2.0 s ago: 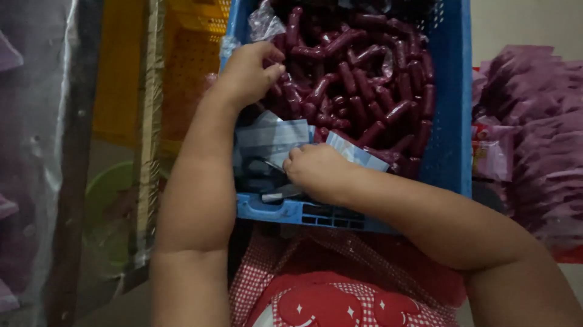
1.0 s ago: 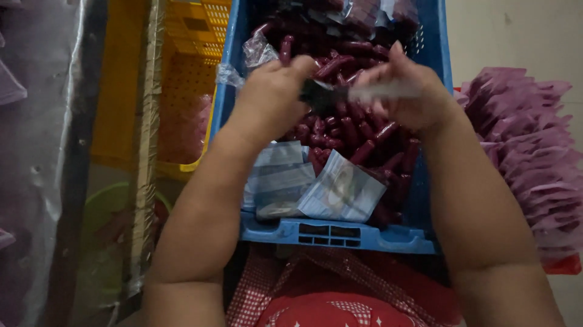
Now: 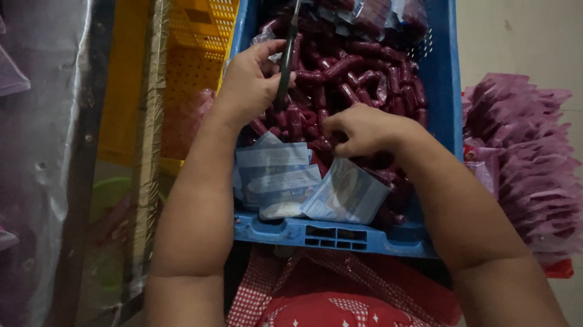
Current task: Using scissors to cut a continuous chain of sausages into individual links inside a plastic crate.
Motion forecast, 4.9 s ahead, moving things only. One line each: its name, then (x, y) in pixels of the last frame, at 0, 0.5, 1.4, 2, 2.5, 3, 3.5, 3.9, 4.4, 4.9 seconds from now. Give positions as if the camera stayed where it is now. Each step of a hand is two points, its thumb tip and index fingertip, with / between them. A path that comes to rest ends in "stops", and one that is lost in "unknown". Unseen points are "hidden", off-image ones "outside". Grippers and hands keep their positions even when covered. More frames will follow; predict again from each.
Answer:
black-handled scissors: (291, 45) (285, 44) (281, 71) (286, 143) (290, 136) (269, 114) (247, 90) (250, 86) (297, 126) (342, 172)
chain of dark red sausages: (312, 77) (312, 77) (312, 77) (312, 77) (312, 77) (312, 77) (312, 77) (296, 67) (322, 60) (358, 87)
dark red sausage link: hidden hidden (335, 93) (339, 89) (335, 91) (364, 61) hidden hidden hidden hidden
left hand: (295, 79)/(294, 46) (286, 74)/(286, 42) (288, 113)/(277, 81) (267, 168)/(263, 156) (263, 158)/(274, 135) (257, 147)/(258, 122) (254, 116)/(240, 85) (251, 121)/(242, 87) (299, 155)/(302, 144) (336, 203)/(344, 185)
right hand: (337, 154)/(337, 146) (286, 126)/(295, 118) (323, 101)/(326, 88) (329, 89)/(333, 82) (324, 92)/(328, 82) (356, 67)/(361, 57) (299, 91)/(300, 81) (260, 80)/(275, 73) (349, 84)/(358, 95) (397, 142)/(385, 125)

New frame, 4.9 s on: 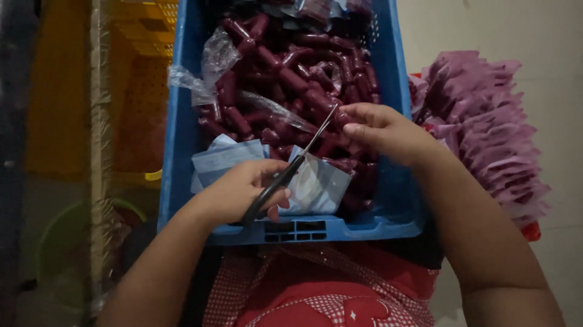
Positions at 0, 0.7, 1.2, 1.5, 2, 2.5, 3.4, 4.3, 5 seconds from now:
black-handled scissors: (293, 165) (306, 160) (300, 163) (259, 151) (264, 155) (276, 162) (290, 158) (289, 157) (256, 137)
chain of dark red sausages: (291, 80) (300, 87) (293, 84) (286, 80) (287, 88) (291, 85) (289, 87) (287, 91) (273, 64)
left hand: (289, 197)/(299, 178) (300, 186)/(298, 156) (291, 190)/(297, 160) (259, 178)/(266, 152) (269, 177)/(265, 154) (277, 189)/(277, 167) (290, 181)/(283, 156) (285, 180)/(282, 155) (258, 162)/(262, 147)
right hand: (347, 129)/(337, 114) (340, 139)/(332, 137) (344, 137)/(335, 121) (323, 104)/(324, 99) (304, 123)/(305, 104) (320, 132)/(316, 111) (321, 137)/(317, 117) (313, 142)/(313, 127) (300, 88)/(302, 72)

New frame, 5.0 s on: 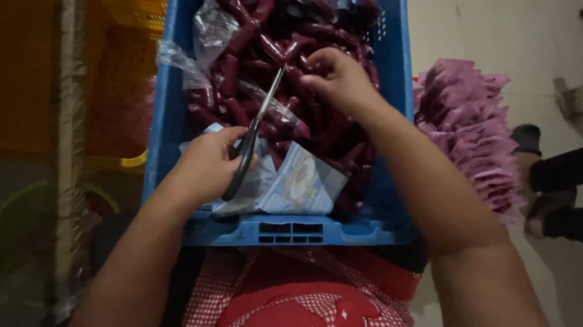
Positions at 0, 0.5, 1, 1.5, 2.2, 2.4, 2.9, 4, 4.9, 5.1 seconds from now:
black-handled scissors: (253, 130) (259, 132) (288, 143) (284, 138) (202, 94) (204, 88) (217, 99) (274, 114) (160, 58) (163, 53)
chain of dark red sausages: (275, 51) (281, 61) (299, 84) (290, 76) (229, 29) (222, 27) (224, 23) (275, 48) (224, 18) (220, 18)
left hand: (254, 157)/(258, 141) (270, 155)/(264, 139) (280, 167)/(281, 136) (283, 157)/(287, 132) (214, 117)/(213, 113) (215, 115)/(210, 102) (227, 117)/(230, 108) (282, 138)/(275, 116) (199, 84)/(186, 70) (202, 86)/(180, 62)
right hand: (302, 80)/(305, 64) (292, 98)/(293, 83) (309, 123)/(303, 109) (309, 122)/(310, 109) (228, 82)/(237, 75) (206, 78)/(224, 79) (239, 77)/(239, 62) (302, 92)/(300, 75) (253, 42)/(239, 34) (220, 47)/(227, 43)

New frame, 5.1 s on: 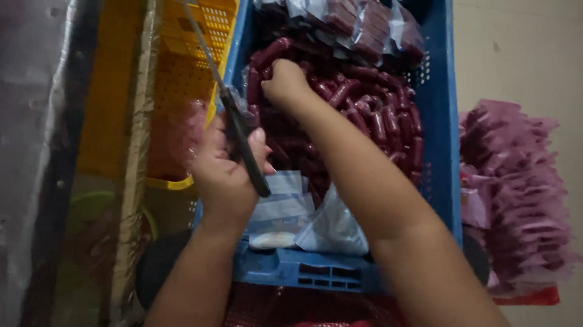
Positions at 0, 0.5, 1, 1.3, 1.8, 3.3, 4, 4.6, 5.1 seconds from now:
black-handled scissors: (228, 102) (252, 107) (261, 107) (280, 130) (257, 122) (370, 205) (364, 200) (273, 172) (265, 183)
chain of dark red sausages: (267, 56) (255, 49) (266, 45) (305, 52) (341, 47) (364, 118) (366, 130) (322, 111) (294, 125)
left hand: (260, 133)/(241, 109) (279, 140)/(258, 109) (282, 137)/(273, 113) (298, 147)/(294, 132) (277, 141)/(275, 141) (374, 235)/(374, 204) (367, 230)/(373, 202) (281, 198)/(279, 170) (270, 208)/(273, 185)
right hand: (265, 82)/(271, 79) (250, 85)/(257, 63) (266, 67)/(275, 71) (322, 51)/(326, 62) outside (418, 168)/(407, 167) (406, 173)/(397, 173) (333, 123)/(336, 108) (315, 155)/(314, 142)

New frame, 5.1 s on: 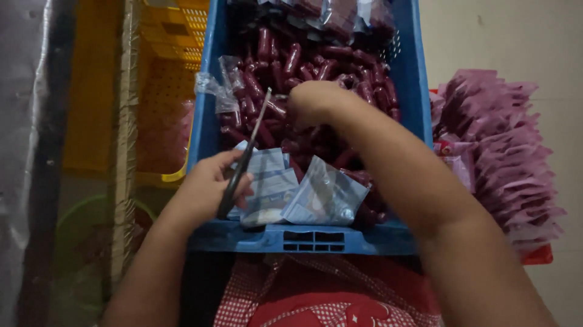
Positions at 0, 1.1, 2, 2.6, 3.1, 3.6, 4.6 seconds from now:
black-handled scissors: (246, 156) (298, 145) (223, 110) (257, 134) (270, 119) (272, 126) (200, 83)
chain of dark red sausages: (273, 104) (303, 95) (271, 87) (280, 70) (279, 73) (290, 69) (258, 46)
left hand: (252, 179)/(254, 158) (300, 167)/(307, 154) (239, 120)/(239, 118) (261, 153)/(262, 157) (274, 140)/(274, 139) (277, 145)/(278, 139) (222, 100)/(218, 95)
right hand: (296, 132)/(294, 120) (324, 128)/(321, 116) (274, 122)/(279, 102) (301, 90)/(301, 84) (301, 96)/(297, 85) (310, 93)/(309, 81) (271, 47)/(258, 39)

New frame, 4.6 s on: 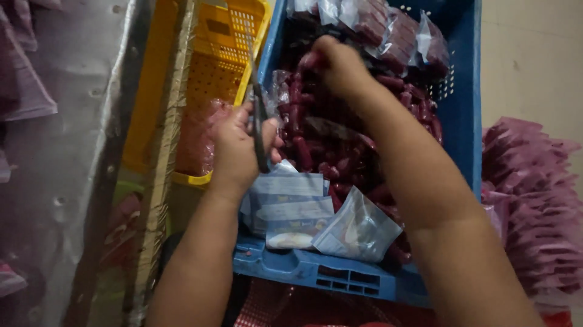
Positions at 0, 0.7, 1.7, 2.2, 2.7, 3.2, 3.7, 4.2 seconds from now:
black-handled scissors: (258, 100) (318, 110) (331, 96) (335, 99) (325, 97) (305, 86) (314, 100) (354, 146)
chain of dark red sausages: (310, 65) (338, 58) (347, 57) (348, 59) (338, 88) (338, 88) (344, 82) (403, 93)
left hand: (277, 120)/(272, 115) (319, 123)/(331, 120) (332, 107)/(341, 105) (340, 111)/(347, 111) (336, 109)/(335, 110) (317, 104)/(314, 101) (326, 118)/(323, 108) (341, 169)/(346, 169)
right hand: (323, 69)/(313, 59) (343, 53)/(346, 49) (351, 60)/(354, 53) (355, 61)/(358, 56) (380, 55)/(389, 45) (353, 91)/(357, 84) (342, 82)/(343, 86) (429, 112)/(426, 113)

